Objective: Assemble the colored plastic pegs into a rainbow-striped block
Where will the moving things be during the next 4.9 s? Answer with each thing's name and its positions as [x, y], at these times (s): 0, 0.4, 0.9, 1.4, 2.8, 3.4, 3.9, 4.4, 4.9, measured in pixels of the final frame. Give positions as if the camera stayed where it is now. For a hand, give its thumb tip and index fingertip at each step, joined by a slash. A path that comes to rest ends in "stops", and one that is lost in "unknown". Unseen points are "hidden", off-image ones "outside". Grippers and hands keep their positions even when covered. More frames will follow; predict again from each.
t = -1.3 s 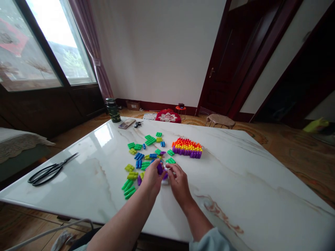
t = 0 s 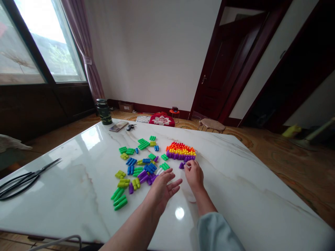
purple peg piece: [182, 166] [181, 161] [182, 159] hidden hidden hidden hidden hidden hidden
purple peg piece: hidden hidden hidden [158, 181] [173, 169] [178, 165] [176, 162] [176, 159] [177, 159]
left hand: [173, 174]/[172, 169] [173, 174]/[171, 169] [172, 172]/[170, 169] [153, 159]/[154, 155] [173, 173]/[173, 171] [181, 187]/[182, 181] [182, 188]/[184, 183] [183, 189]/[185, 184] [156, 179]/[161, 171]
right hand: [186, 166]/[185, 165] [181, 173]/[178, 165] [178, 171]/[179, 162] [178, 170]/[180, 162] [173, 171]/[172, 168] [181, 166]/[180, 162] [176, 172]/[173, 166] [173, 172]/[171, 164] [176, 172]/[172, 168]

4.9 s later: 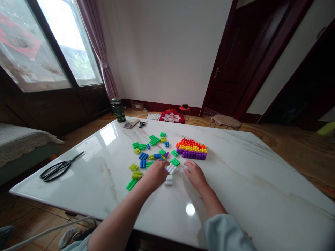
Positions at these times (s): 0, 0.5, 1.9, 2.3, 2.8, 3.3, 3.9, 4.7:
purple peg piece: hidden hidden [175, 164] [172, 157] [181, 160] [178, 155] [180, 153] [180, 153]
left hand: [167, 173]/[171, 166] [155, 170]/[158, 167] [186, 174]/[185, 172] [188, 177]/[189, 173] [195, 181]/[195, 177] [196, 180]/[194, 177] [198, 178]/[196, 177] [188, 172]/[188, 169]
right hand: [186, 168]/[183, 163] [187, 169]/[184, 167] [175, 157]/[176, 160] [172, 155]/[173, 156] [184, 162]/[184, 159] [181, 167]/[176, 162] [183, 166]/[174, 157] [182, 166]/[177, 157]

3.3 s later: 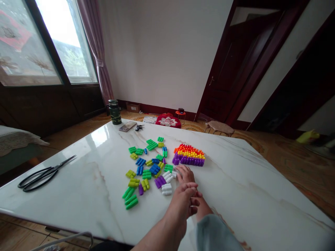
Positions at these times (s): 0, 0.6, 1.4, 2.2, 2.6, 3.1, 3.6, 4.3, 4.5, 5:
purple peg piece: [160, 181] [160, 181] [160, 181] hidden hidden [166, 171] [182, 169] [201, 166] stops
left hand: [198, 189]/[195, 185] [200, 187]/[196, 186] [190, 180]/[189, 176] [158, 185]/[164, 183] [155, 184]/[161, 184] [169, 170]/[163, 167] [182, 177]/[176, 172] [188, 180]/[184, 178] stops
right hand: [180, 174]/[174, 168] [181, 173]/[173, 163] [181, 173]/[175, 164] [175, 185]/[167, 184] [173, 187]/[165, 186] [171, 178]/[170, 174] [185, 171]/[185, 167] [206, 168]/[206, 167] [204, 171]/[202, 168] [202, 172]/[200, 169]

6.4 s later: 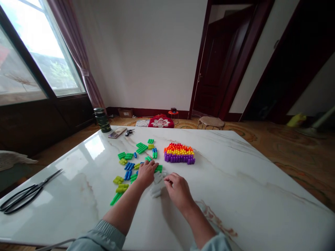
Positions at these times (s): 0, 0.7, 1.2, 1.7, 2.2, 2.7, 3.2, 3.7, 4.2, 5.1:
single purple peg: hidden hidden [170, 173] [186, 164] [186, 165] [186, 162] [186, 161] hidden hidden hidden
blue peg piece: [142, 171] [142, 171] [142, 171] [142, 171] [142, 171] [142, 171] [142, 171] [142, 171] [142, 171] [151, 165]
left hand: [151, 172]/[159, 165] [163, 167]/[168, 165] [169, 177]/[175, 176] [171, 189]/[176, 184] [173, 197]/[179, 191] [173, 199]/[179, 193] [173, 200]/[178, 193] [172, 200]/[176, 193] [138, 180]/[146, 166] [150, 165]/[151, 165]
right hand: [168, 182]/[163, 183] [169, 170]/[165, 172] [172, 171]/[170, 169] [182, 166]/[184, 164] [185, 169]/[185, 172] [184, 172]/[183, 166] [184, 172]/[184, 164] [184, 172]/[183, 165] [176, 172]/[174, 172] [167, 177]/[166, 170]

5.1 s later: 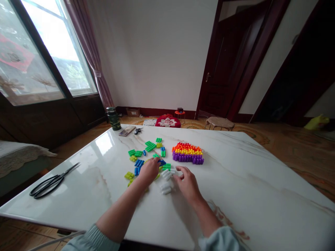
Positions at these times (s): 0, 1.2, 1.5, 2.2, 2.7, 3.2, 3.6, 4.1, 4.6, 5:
blue peg piece: [162, 162] [190, 164] [190, 162] stops
blue peg piece: [139, 163] [139, 163] [139, 163] [139, 163] [139, 163] [140, 164] [144, 164] [161, 164] [175, 174] [178, 172]
blue peg piece: [137, 171] [137, 171] [137, 171] [137, 171] [137, 171] [145, 170] [152, 169] [160, 168] [172, 181] [171, 172]
left hand: [159, 163]/[160, 163] [181, 192]/[182, 185] [181, 191]/[181, 182] [181, 192]/[181, 184] [169, 182]/[172, 176] [139, 172]/[141, 156] [143, 168]/[144, 162] [163, 158]/[163, 163] [180, 178]/[177, 179] [180, 175]/[177, 175]
right hand: [177, 175]/[175, 168] [187, 174]/[186, 170] [185, 173]/[185, 166] [188, 170]/[189, 168] [187, 171]/[188, 169] [182, 173]/[181, 172] [180, 176]/[178, 174] [174, 174]/[174, 163] [177, 177]/[174, 171] [176, 175]/[177, 172]

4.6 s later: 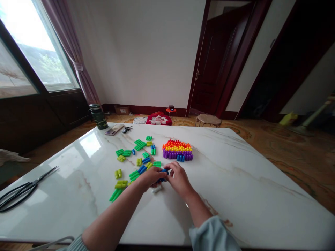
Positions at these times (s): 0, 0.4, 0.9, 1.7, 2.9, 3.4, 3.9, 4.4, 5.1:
blue peg piece: [165, 172] [168, 170] [168, 161] [176, 165] [174, 168] [171, 170] [173, 169] [172, 167] [169, 172]
blue peg piece: [161, 179] [161, 170] [165, 169] [160, 152] stops
left hand: [170, 175]/[167, 176] [170, 172]/[167, 173] [171, 166]/[167, 165] [163, 155]/[162, 159] stops
right hand: [166, 174]/[164, 169] [165, 172]/[167, 169] [168, 167]/[169, 165] [179, 168]/[178, 164] [172, 168]/[176, 163] [176, 170]/[174, 162] [174, 171]/[173, 167] [175, 168]/[173, 164] [171, 175]/[168, 167]

